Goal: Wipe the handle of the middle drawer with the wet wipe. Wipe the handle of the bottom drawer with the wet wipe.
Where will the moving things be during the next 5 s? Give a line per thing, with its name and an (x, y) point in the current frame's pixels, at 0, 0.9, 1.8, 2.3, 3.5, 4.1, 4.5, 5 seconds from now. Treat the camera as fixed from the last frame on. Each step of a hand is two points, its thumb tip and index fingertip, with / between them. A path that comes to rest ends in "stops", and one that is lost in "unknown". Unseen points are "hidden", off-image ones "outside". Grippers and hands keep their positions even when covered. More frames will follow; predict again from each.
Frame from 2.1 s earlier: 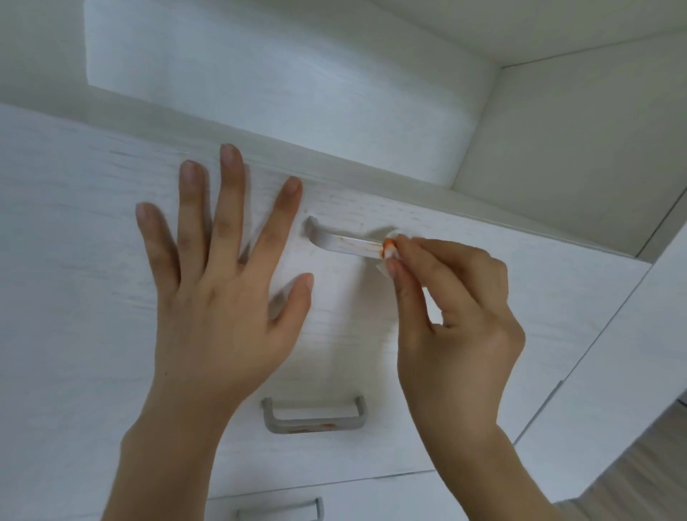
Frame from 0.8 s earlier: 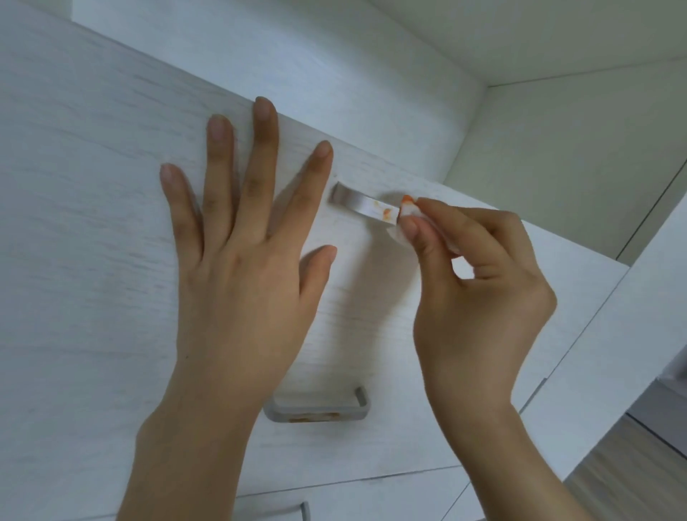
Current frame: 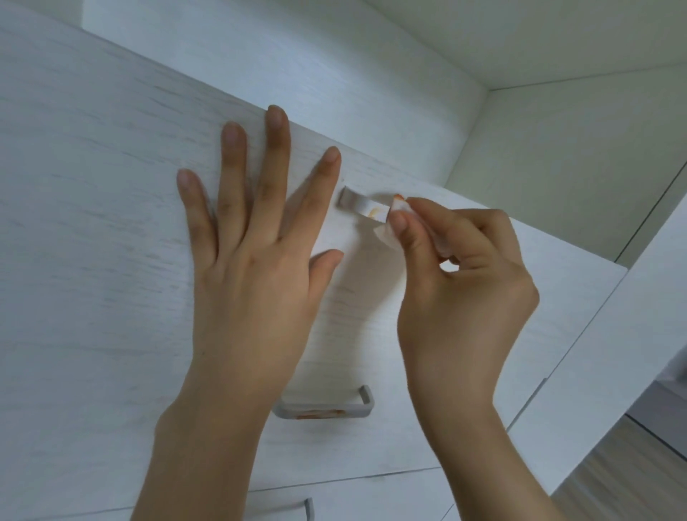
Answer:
stained white wet wipe: (397, 215) (368, 200) (424, 246) (464, 305) (363, 410) (365, 408) (356, 417) (337, 419)
left hand: (333, 240)/(317, 138) (319, 249)/(290, 142) (322, 248)/(291, 139) (285, 330)/(266, 245) (268, 385)/(246, 317) stops
right hand: (392, 209)/(390, 194) (376, 195)/(378, 180) (440, 214)/(446, 236) (482, 285)/(479, 289) (370, 408)/(370, 395) (368, 411)/(370, 394) (363, 412)/(361, 397) (345, 409)/(344, 393)

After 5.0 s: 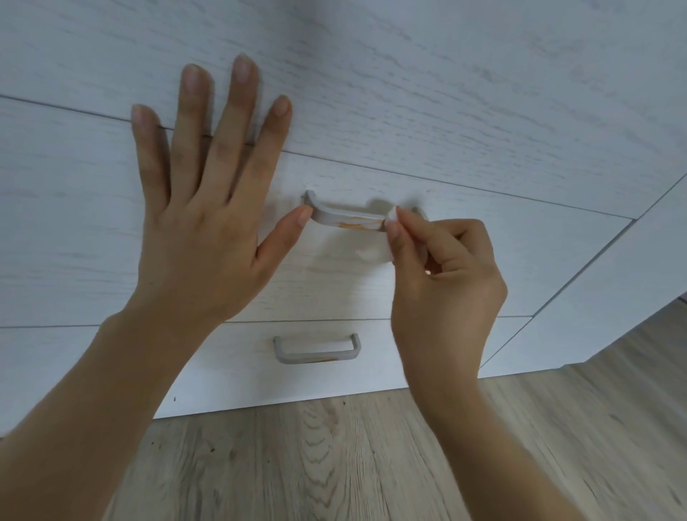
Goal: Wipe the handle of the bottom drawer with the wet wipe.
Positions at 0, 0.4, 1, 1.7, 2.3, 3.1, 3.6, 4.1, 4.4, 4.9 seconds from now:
stained white wet wipe: (386, 230) (412, 226) (409, 226) (395, 227) (380, 230) (360, 232) (361, 229) (331, 232) (332, 233) (293, 255)
left hand: (301, 187)/(267, 88) (301, 189)/(270, 93) (300, 186)/(268, 90) (301, 189)/(270, 91) (300, 191)/(270, 91) (280, 210)/(261, 125) (277, 218)/(259, 136) stops
right hand: (396, 219)/(395, 199) (412, 224)/(421, 198) (408, 224)/(411, 204) (395, 221)/(409, 199) (384, 225)/(395, 198) (369, 229)/(378, 199) (366, 224)/(375, 198) (341, 226)/(347, 196) (341, 226)/(346, 194) (305, 244)/(306, 218)

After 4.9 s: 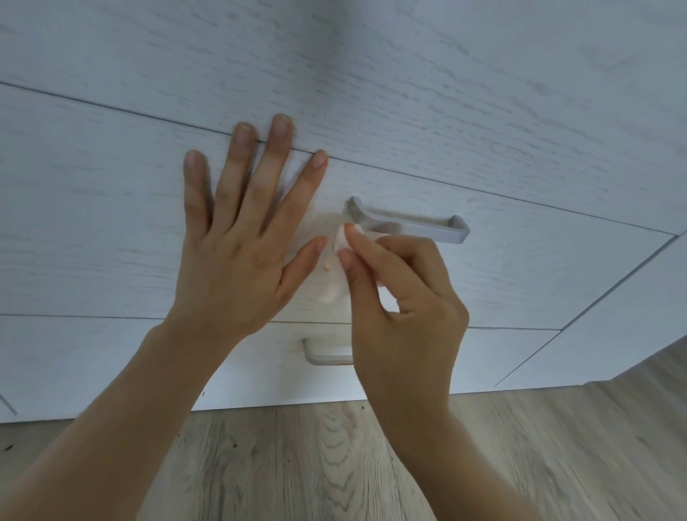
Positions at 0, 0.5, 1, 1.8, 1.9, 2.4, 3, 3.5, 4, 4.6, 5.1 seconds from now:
stained white wet wipe: (338, 259) (393, 249) (462, 275) (388, 347) (387, 356) (379, 362) (384, 370) (366, 373) (376, 362) (376, 359) (362, 356)
left hand: (324, 223)/(313, 142) (320, 223)/(311, 143) (304, 266)/(292, 195) (292, 339)/(288, 292) (293, 337)/(287, 291) (287, 347)/(284, 303) (292, 349)/(290, 308) stops
right hand: (351, 249)/(353, 224) (406, 222)/(409, 233) (486, 253)/(485, 263) (389, 343)/(392, 341) (378, 354)/(388, 343) (387, 355)/(385, 352) (391, 367)/(391, 360) (372, 368)/(374, 362) (375, 363)/(381, 349) (369, 366)/(372, 351) (359, 362)/(363, 348)

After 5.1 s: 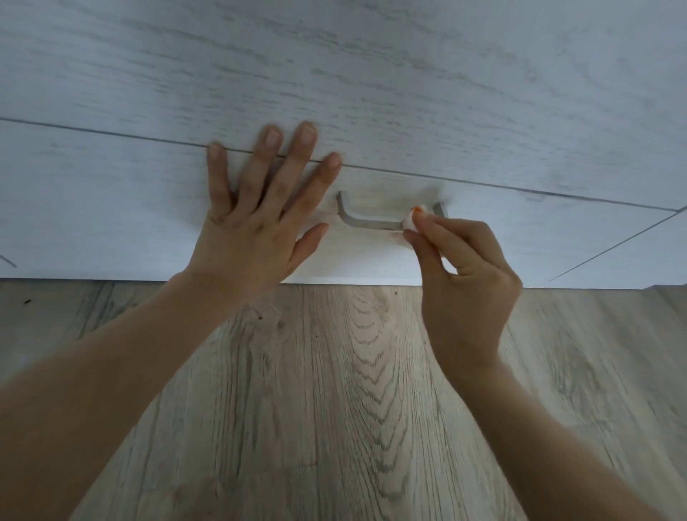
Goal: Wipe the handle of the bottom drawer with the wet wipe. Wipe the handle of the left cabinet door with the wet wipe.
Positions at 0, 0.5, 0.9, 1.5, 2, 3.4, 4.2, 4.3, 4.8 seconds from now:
stained white wet wipe: (414, 220) (414, 220) (417, 220) (402, 219) (380, 218) (444, 242) hidden hidden hidden
left hand: (322, 213)/(322, 148) (323, 211)/(323, 149) (322, 211)/(325, 150) (324, 214)/(327, 150) (304, 212)/(318, 154) (301, 214)/(317, 151) unknown
right hand: (410, 228)/(417, 209) (413, 230)/(417, 212) (416, 228)/(423, 211) (399, 226)/(405, 206) (376, 221)/(382, 204) (463, 217)/(462, 218) unknown

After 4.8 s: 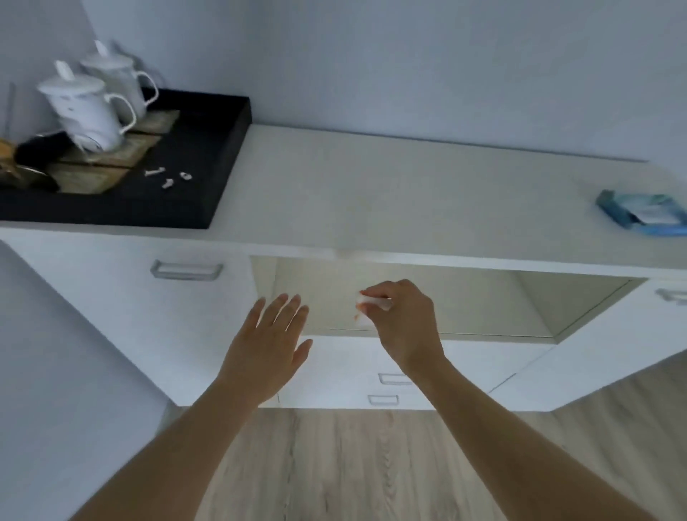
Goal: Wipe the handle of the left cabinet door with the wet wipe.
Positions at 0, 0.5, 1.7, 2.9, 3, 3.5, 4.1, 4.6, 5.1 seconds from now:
stained white wet wipe: (369, 306) (249, 307) (219, 277) (214, 272) (211, 277) (215, 278) (209, 276) stops
left hand: (303, 344)/(296, 313) (134, 339)/(141, 283) (158, 257)/(150, 227) (165, 257)/(149, 231) (164, 258)/(149, 231) (165, 259)/(150, 233) (165, 258)/(149, 232) (167, 258)/(149, 231) (171, 261)/(149, 234)
right hand: (364, 300)/(360, 294) (243, 295)/(240, 291) (220, 275)/(220, 271) (218, 273)/(215, 266) (211, 276)/(215, 266) (215, 279)/(219, 269) (206, 280)/(209, 271) (208, 284)/(208, 277) (201, 280)/(205, 272)

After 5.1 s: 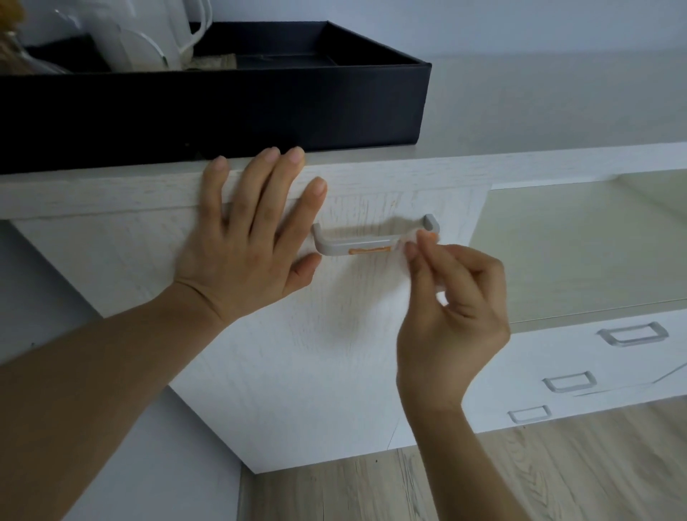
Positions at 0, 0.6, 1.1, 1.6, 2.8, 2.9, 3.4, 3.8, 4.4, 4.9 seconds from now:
stained white wet wipe: (416, 241) (415, 249) (386, 251) (402, 257) (359, 250) (395, 249) (317, 258) (371, 272) (481, 239) outside
left hand: (317, 236)/(306, 170) (303, 244)/(307, 169) (294, 241)/(301, 171) (295, 243)/(302, 173) (296, 247)/(305, 176) (295, 246)/(303, 177) (300, 250)/(306, 178) (295, 246)/(304, 177) (293, 252)/(298, 174) outside
right hand: (407, 251)/(419, 232) (409, 253)/(418, 236) (390, 251)/(397, 233) (409, 252)/(423, 235) (357, 263)/(362, 242) (396, 255)/(407, 236) (315, 276)/(319, 252) (368, 250)/(374, 248) (475, 216)/(479, 214) outside

